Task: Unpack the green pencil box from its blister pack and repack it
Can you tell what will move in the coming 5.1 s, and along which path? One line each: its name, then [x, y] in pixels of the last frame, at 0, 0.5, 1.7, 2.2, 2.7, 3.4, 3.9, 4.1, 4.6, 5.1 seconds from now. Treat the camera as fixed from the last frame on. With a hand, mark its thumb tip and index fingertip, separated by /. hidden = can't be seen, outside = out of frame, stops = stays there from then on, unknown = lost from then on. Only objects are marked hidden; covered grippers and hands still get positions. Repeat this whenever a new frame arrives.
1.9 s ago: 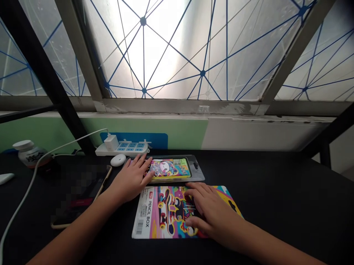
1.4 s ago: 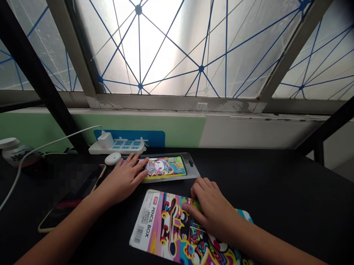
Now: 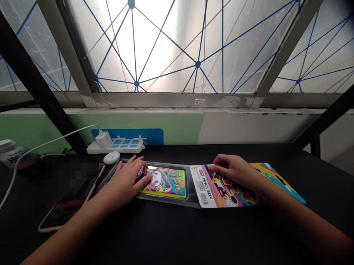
colorful printed cardboard backing card: [243, 185] [234, 191] [178, 189] [181, 188] [179, 184] [173, 193] [177, 179] [178, 174] [174, 174] [176, 178]
clear plastic blister tray: [156, 182] [154, 185] hidden hidden hidden [172, 181] [177, 178] [178, 178] [174, 186] [159, 182]
green pencil box with cartoon lids: [155, 181] [156, 185] hidden hidden hidden [171, 178] [176, 177] [178, 178] [174, 186] [161, 184]
left hand: [151, 176]/[149, 171] [162, 183]/[161, 172] [125, 159]/[144, 152] [141, 168]/[142, 151] [139, 159]/[142, 157] [156, 184]/[157, 170] [156, 188]/[163, 165] [158, 190]/[164, 163] [149, 186]/[151, 179] [160, 199]/[161, 165]
right hand: [208, 166]/[214, 170] [203, 168]/[210, 173] [148, 185]/[153, 166] [198, 169]/[199, 167] [199, 171]/[206, 168] [200, 195]/[197, 192] [197, 184]/[196, 160] [198, 187]/[199, 158] [197, 189]/[194, 181] [188, 202]/[178, 178]

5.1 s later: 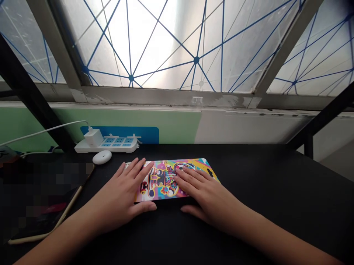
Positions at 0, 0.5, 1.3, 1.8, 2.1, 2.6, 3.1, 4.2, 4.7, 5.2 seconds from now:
colorful printed cardboard backing card: [170, 179] [191, 178] [217, 179] [231, 171] [257, 179] [171, 209] [165, 212] [162, 190] stops
clear plastic blister tray: [153, 184] [139, 180] [164, 179] [156, 172] [156, 169] [165, 170] [162, 170] [160, 173] stops
green pencil box with cartoon lids: [153, 186] [141, 184] [161, 180] [156, 172] [155, 170] [162, 169] [161, 170] [153, 171] [162, 229] [165, 227]
left hand: [153, 202]/[155, 165] [152, 199]/[153, 164] [152, 195]/[157, 167] [146, 181]/[146, 163] [144, 175]/[145, 160] [150, 179]/[149, 163] [148, 179]/[147, 163] [137, 172]/[138, 156] [126, 251]/[134, 229] [125, 255]/[123, 197]
right hand: [182, 204]/[172, 180] [196, 201]/[189, 175] [184, 206]/[174, 177] [212, 177]/[189, 168] [224, 180]/[193, 168] [128, 257]/[119, 212] [122, 247]/[121, 224] [176, 171]/[179, 165] [212, 231]/[198, 228] [209, 226]/[202, 200]

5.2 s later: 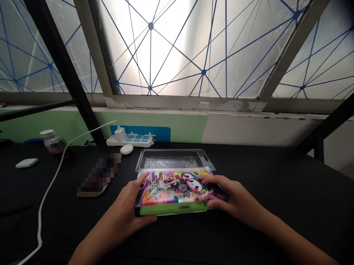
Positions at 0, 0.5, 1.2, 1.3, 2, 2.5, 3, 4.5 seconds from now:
colorful printed cardboard backing card: [175, 173] [175, 173] [175, 173] [175, 173] [175, 173] [175, 173] [175, 173] [189, 194]
green pencil box with cartoon lids: [177, 196] [184, 201] [182, 195] [179, 195] [171, 190] [175, 193] [179, 188] [171, 157]
left hand: [149, 212]/[148, 174] [149, 207]/[145, 181] [149, 200]/[146, 179] [150, 207]/[146, 174] [144, 205]/[147, 178] [141, 194]/[143, 174] [151, 199]/[144, 166] [170, 160]/[164, 148]
right hand: [209, 196]/[205, 181] [224, 197]/[208, 182] [206, 178]/[207, 172] [197, 180]/[196, 177] [187, 201]/[185, 191] [218, 210]/[209, 185] [217, 199]/[211, 174] [196, 187]/[194, 180]

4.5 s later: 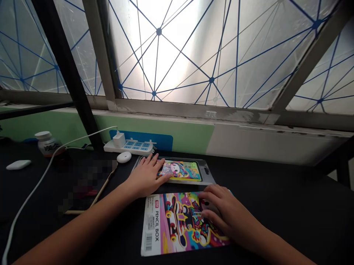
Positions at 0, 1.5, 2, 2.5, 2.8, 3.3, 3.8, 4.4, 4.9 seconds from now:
colorful printed cardboard backing card: [191, 220] [241, 202] [239, 205] [233, 210] [237, 209] [187, 196] [190, 199] [181, 177] [185, 204]
clear plastic blister tray: [174, 171] [159, 184] [159, 184] [180, 195] [181, 197] hidden hidden [181, 180] [184, 193]
green pencil box with cartoon lids: [171, 171] [162, 183] [163, 184] [176, 194] [174, 195] hidden hidden [181, 179] [183, 188]
left hand: [170, 174]/[164, 159] [164, 187]/[164, 171] [167, 187]/[166, 172] [157, 163]/[163, 163] [144, 160]/[159, 157] [143, 159]/[151, 154] [150, 167]/[146, 154] [136, 150]/[157, 162] [165, 185]/[168, 173]
right hand: [200, 212]/[197, 202] [221, 183]/[224, 183] [220, 183]/[223, 183] [219, 190]/[219, 188] [226, 202]/[215, 180] [165, 188]/[170, 170] [214, 191]/[211, 183] [220, 190]/[227, 189] [217, 217]/[198, 187]

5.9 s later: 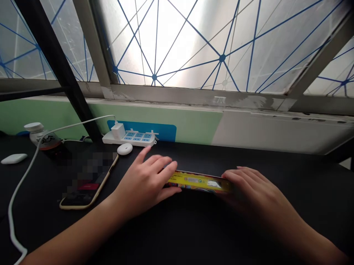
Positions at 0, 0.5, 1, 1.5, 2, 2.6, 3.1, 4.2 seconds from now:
colorful printed cardboard backing card: [188, 173] [183, 179] [184, 179] [199, 179] [221, 180] [234, 185] [258, 175] [185, 209]
clear plastic blister tray: [189, 183] hidden hidden hidden [170, 177] [170, 174] [171, 169] [179, 169]
green pencil box with cartoon lids: [189, 182] hidden hidden hidden [169, 177] [170, 174] [172, 168] [178, 168]
left hand: [179, 188]/[181, 167] [174, 198]/[177, 178] [178, 203]/[173, 161] [181, 199]/[172, 159] [180, 195]/[171, 157] [177, 187]/[174, 162] [169, 175]/[167, 158] [172, 179]/[174, 165]
right hand: [225, 191]/[222, 181] [215, 197]/[206, 182] [217, 212]/[204, 178] [214, 204]/[205, 175] [227, 197]/[217, 181] [207, 197]/[196, 174] [242, 178]/[219, 165] [162, 230]/[152, 219]

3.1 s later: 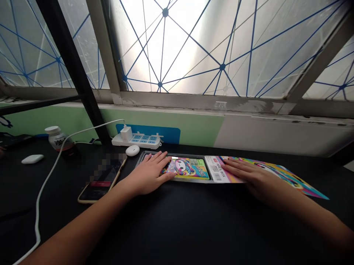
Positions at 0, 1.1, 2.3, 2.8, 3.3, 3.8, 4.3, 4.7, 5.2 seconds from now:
colorful printed cardboard backing card: [259, 174] [189, 203] [191, 188] stops
clear plastic blister tray: [177, 168] [184, 168] stops
green pencil box with cartoon lids: [177, 168] [183, 168] [186, 167] [190, 182] [189, 211] [197, 217] [193, 207] [195, 208] [192, 210]
left hand: [175, 173]/[172, 158] [178, 177]/[179, 164] [174, 167]/[171, 149] [165, 184]/[171, 165] [158, 227]/[156, 188] [160, 232]/[147, 179] [158, 218]/[152, 192] [158, 210]/[156, 203] [160, 226]/[150, 180]
right hand: [243, 178]/[222, 165] [170, 221]/[160, 212] [201, 175]/[203, 160] [225, 185]/[218, 176] [223, 241]/[215, 206] [233, 183]/[226, 181] [241, 221]/[229, 196] [233, 193]/[227, 185] [188, 195]/[188, 191]

